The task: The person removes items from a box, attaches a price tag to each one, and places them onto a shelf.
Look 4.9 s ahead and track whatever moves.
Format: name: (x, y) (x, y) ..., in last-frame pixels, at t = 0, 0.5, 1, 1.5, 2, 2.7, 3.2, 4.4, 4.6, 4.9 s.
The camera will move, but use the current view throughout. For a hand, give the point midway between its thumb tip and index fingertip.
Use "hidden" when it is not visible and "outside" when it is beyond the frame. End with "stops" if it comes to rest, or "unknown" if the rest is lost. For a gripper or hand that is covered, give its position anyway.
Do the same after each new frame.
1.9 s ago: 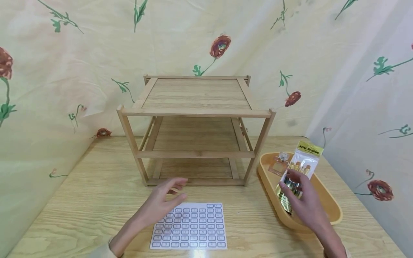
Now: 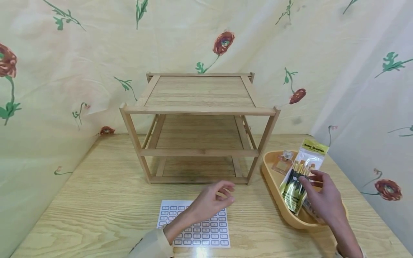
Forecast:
left hand: (242, 194) (250, 194) (257, 193) (263, 193) (266, 192) (274, 192) (279, 192) (285, 192) stops
right hand: (314, 174) (318, 174) (323, 175) (324, 175) (322, 177) (317, 177) (314, 177) stops

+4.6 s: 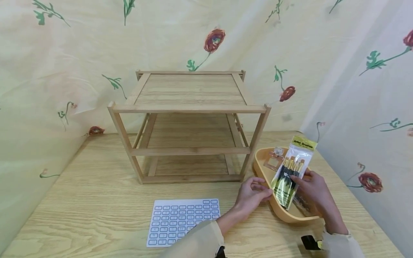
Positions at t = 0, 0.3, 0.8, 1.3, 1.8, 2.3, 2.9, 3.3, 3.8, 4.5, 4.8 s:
pack of artist brushes: (292, 172) (291, 172) (291, 172) (291, 172) (293, 169) (295, 164) (301, 159) (303, 157) (300, 159) (289, 167) (284, 172)
left hand: (276, 187) (276, 187) (277, 187) (277, 188) (277, 188) (277, 187) (277, 188) (277, 187) (274, 187) (263, 182) (255, 182)
right hand: (303, 173) (303, 174) (304, 174) (304, 173) (305, 171) (307, 168) (313, 163) (314, 161) (311, 163) (299, 171) (295, 176)

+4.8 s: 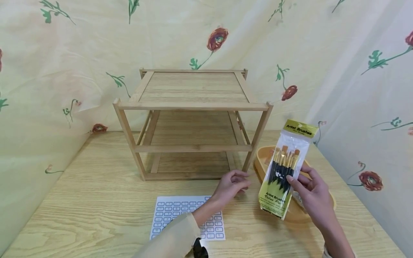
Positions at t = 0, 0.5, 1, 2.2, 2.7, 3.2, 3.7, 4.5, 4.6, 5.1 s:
pack of artist brushes: (285, 170) (277, 177) (271, 184) (260, 195) (254, 198) (249, 200) (247, 203) (245, 207) stops
left hand: (256, 179) (243, 175) (231, 172) (205, 172) (199, 173) (194, 174) (189, 175) (185, 175) (184, 175) (180, 176)
right hand: (296, 173) (289, 181) (284, 187) (273, 198) (268, 198) (263, 200) (260, 203) (257, 204) stops

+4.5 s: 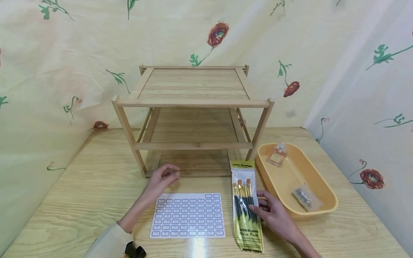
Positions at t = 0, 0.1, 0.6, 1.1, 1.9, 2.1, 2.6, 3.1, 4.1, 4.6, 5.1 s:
left hand: (185, 172) (184, 173) (180, 173) (180, 174) (178, 174) (178, 174) (175, 176) (170, 180) (168, 192) (168, 195) (168, 197)
right hand: (257, 201) (257, 202) (255, 202) (254, 201) (255, 202) (255, 202) (255, 199) (240, 195) (227, 195) (223, 196) (222, 199)

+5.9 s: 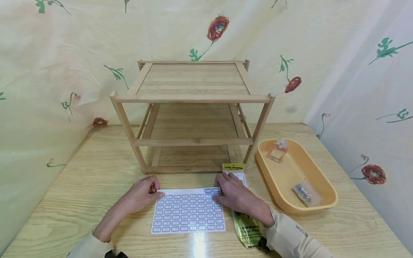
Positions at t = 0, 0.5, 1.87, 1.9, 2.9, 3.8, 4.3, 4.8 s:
left hand: (167, 193) (168, 193) (169, 189) (169, 189) (187, 186) (205, 185) stops
right hand: (222, 193) (224, 187) (225, 187) (225, 187) (221, 185) stops

